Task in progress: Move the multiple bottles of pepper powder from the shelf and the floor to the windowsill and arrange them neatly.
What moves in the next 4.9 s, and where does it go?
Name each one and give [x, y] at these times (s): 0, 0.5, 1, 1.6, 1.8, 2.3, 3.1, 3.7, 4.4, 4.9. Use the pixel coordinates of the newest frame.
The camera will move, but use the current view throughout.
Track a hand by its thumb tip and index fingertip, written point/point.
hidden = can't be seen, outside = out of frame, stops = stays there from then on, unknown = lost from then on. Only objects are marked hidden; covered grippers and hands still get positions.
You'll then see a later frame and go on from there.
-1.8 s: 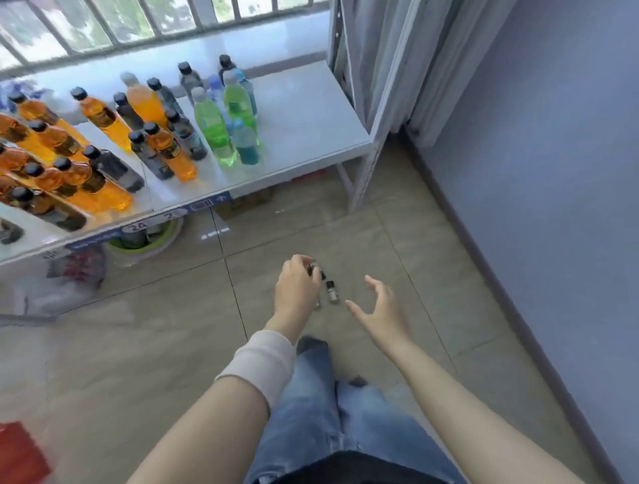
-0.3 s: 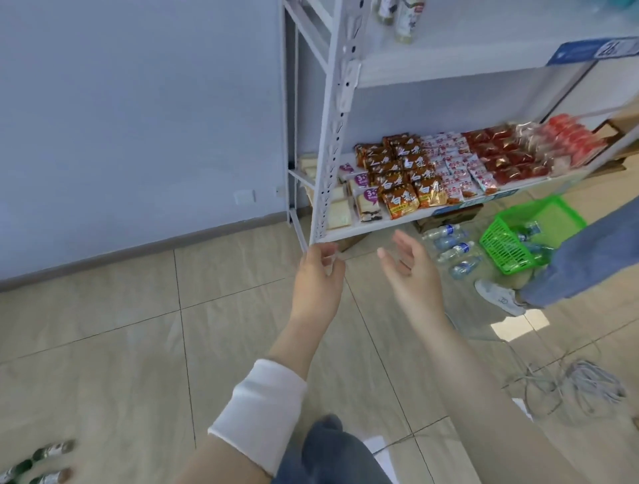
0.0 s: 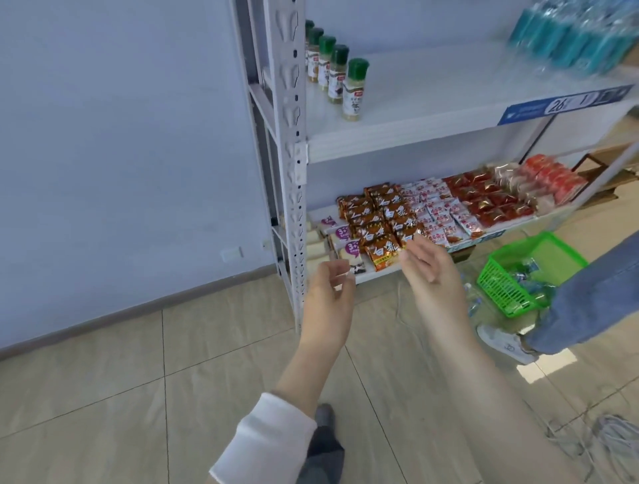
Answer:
pale pepper shaker with bright green cap: [353, 90] [353, 90] [353, 90] [352, 92] [352, 91] [357, 104] [79, 450] outside hidden hidden
brown spice shaker with dark green cap: [337, 75] [337, 75] [337, 75] [332, 77] [332, 77] [363, 81] [125, 373] outside outside outside
left hand: [348, 272]/[348, 262] [361, 111]/[350, 104] [362, 102]/[335, 92] [363, 100]/[344, 89] [363, 99]/[346, 89] [372, 101]/[348, 105] [59, 468]/[86, 439] outside unknown
right hand: [397, 251]/[409, 232] [415, 96]/[420, 83] [375, 72]/[376, 59] [337, 87]/[335, 74] [335, 88]/[335, 73] [373, 79]/[356, 80] [129, 368]/[108, 387] outside outside outside

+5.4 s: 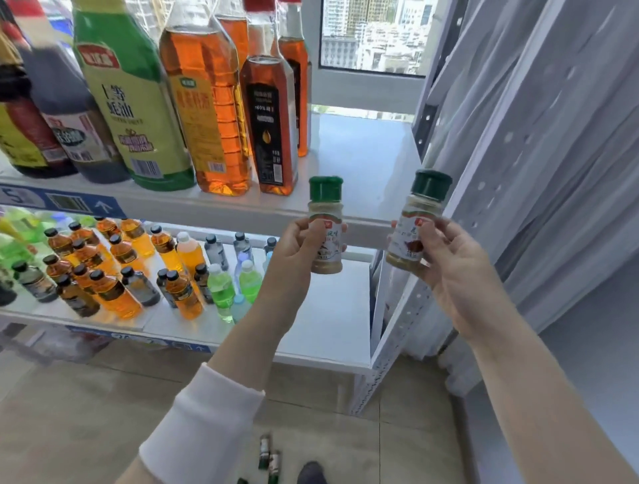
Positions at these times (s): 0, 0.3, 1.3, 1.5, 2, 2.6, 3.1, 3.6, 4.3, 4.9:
pale pepper shaker with bright green cap: [324, 225] [321, 178] [332, 145] [336, 147] [337, 145] [346, 139] [353, 137] [345, 114] [335, 119] [333, 115]
brown spice shaker with dark green cap: [418, 221] [346, 110] [320, 79] [322, 81] [330, 79] stops
left hand: [320, 223]/[329, 220] [316, 172]/[323, 173] [327, 137]/[336, 146] [331, 138]/[339, 146] [332, 137]/[339, 145] [344, 132]/[345, 133] [349, 138]/[350, 134] [343, 152]/[339, 141] [351, 169]/[343, 149] [347, 173]/[342, 154]
right hand: [425, 227]/[408, 211] [375, 152]/[376, 143] [328, 113]/[331, 107] [330, 111]/[334, 104] [346, 93]/[361, 91] [352, 125]/[352, 121] [360, 124]/[357, 121] [344, 110]/[351, 99] [335, 115]/[339, 103] [358, 124]/[373, 113]

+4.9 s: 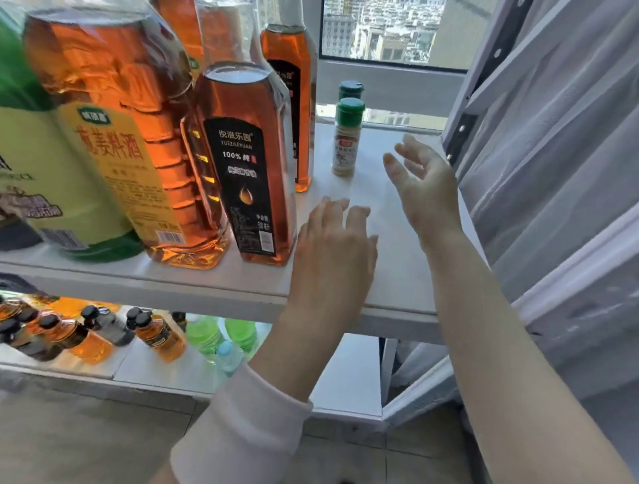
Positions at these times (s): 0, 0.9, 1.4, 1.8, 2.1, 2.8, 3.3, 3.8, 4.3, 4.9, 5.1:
left hand: [370, 231]/[361, 199] outside outside unknown
right hand: [384, 153]/[404, 134] outside outside unknown

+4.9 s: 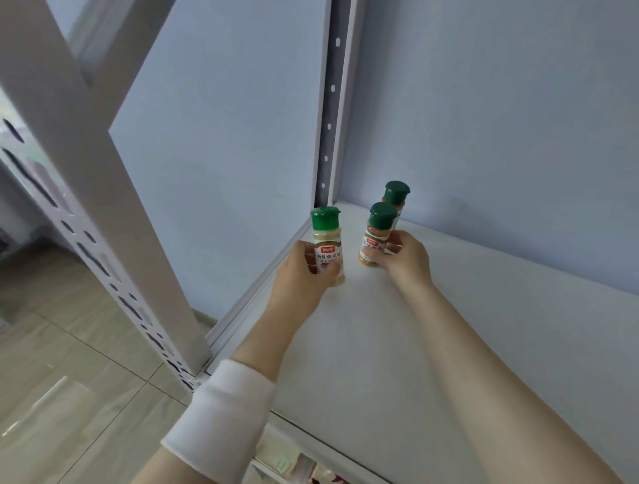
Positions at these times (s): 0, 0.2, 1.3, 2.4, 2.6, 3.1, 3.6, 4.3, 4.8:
pepper-salt shaker with bright green cap: [329, 247] [324, 245] outside outside outside outside outside outside outside
orange-brown spice shaker with dark green cap: [376, 234] [374, 234] outside outside outside outside outside outside outside
left hand: [336, 256]/[320, 248] [332, 254]/[319, 248] outside outside outside outside outside outside outside
right hand: [364, 247]/[381, 232] [360, 248]/[371, 237] outside outside outside outside outside outside outside

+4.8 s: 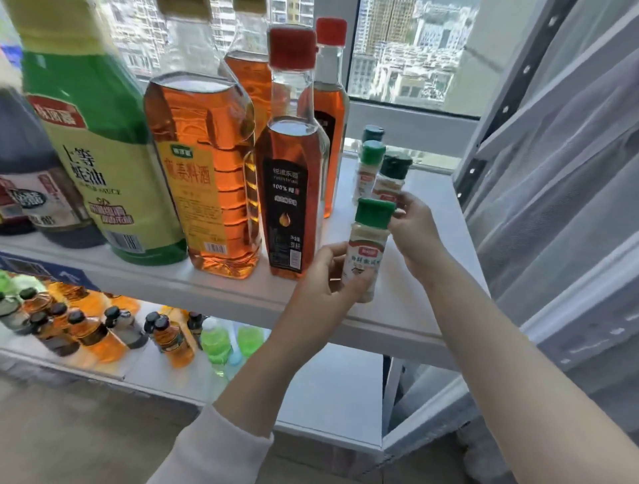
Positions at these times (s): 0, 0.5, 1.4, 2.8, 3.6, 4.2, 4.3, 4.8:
pepper-salt shaker with bright green cap: [366, 250] [362, 238] [374, 228] [349, 235] hidden hidden hidden hidden
orange-brown spice shaker with dark green cap: [388, 187] [361, 187] [363, 188] [363, 188] hidden hidden hidden hidden
left hand: [377, 268]/[367, 248] [371, 259]/[363, 238] [380, 246]/[364, 220] [349, 359]/[349, 314] outside unknown
right hand: [371, 210]/[375, 195] [353, 193]/[358, 188] [371, 209]/[381, 188] [399, 301]/[433, 271] outside unknown

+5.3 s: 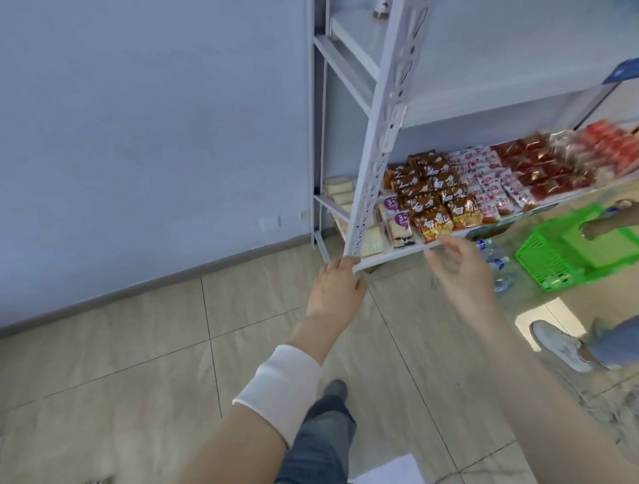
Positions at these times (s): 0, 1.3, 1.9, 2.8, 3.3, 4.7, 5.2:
red chili shaker with dark green cap: [380, 9] [380, 9] [380, 9] outside [457, 9] [134, 300] outside
left hand: [359, 274]/[356, 254] [445, 31]/[429, 22] [412, 15]/[393, 11] [401, 13]/[382, 6] [469, 29]/[449, 19] [159, 361]/[124, 374] outside
right hand: [424, 249]/[436, 232] outside outside outside [465, 5]/[461, 2] [132, 304]/[127, 303] outside

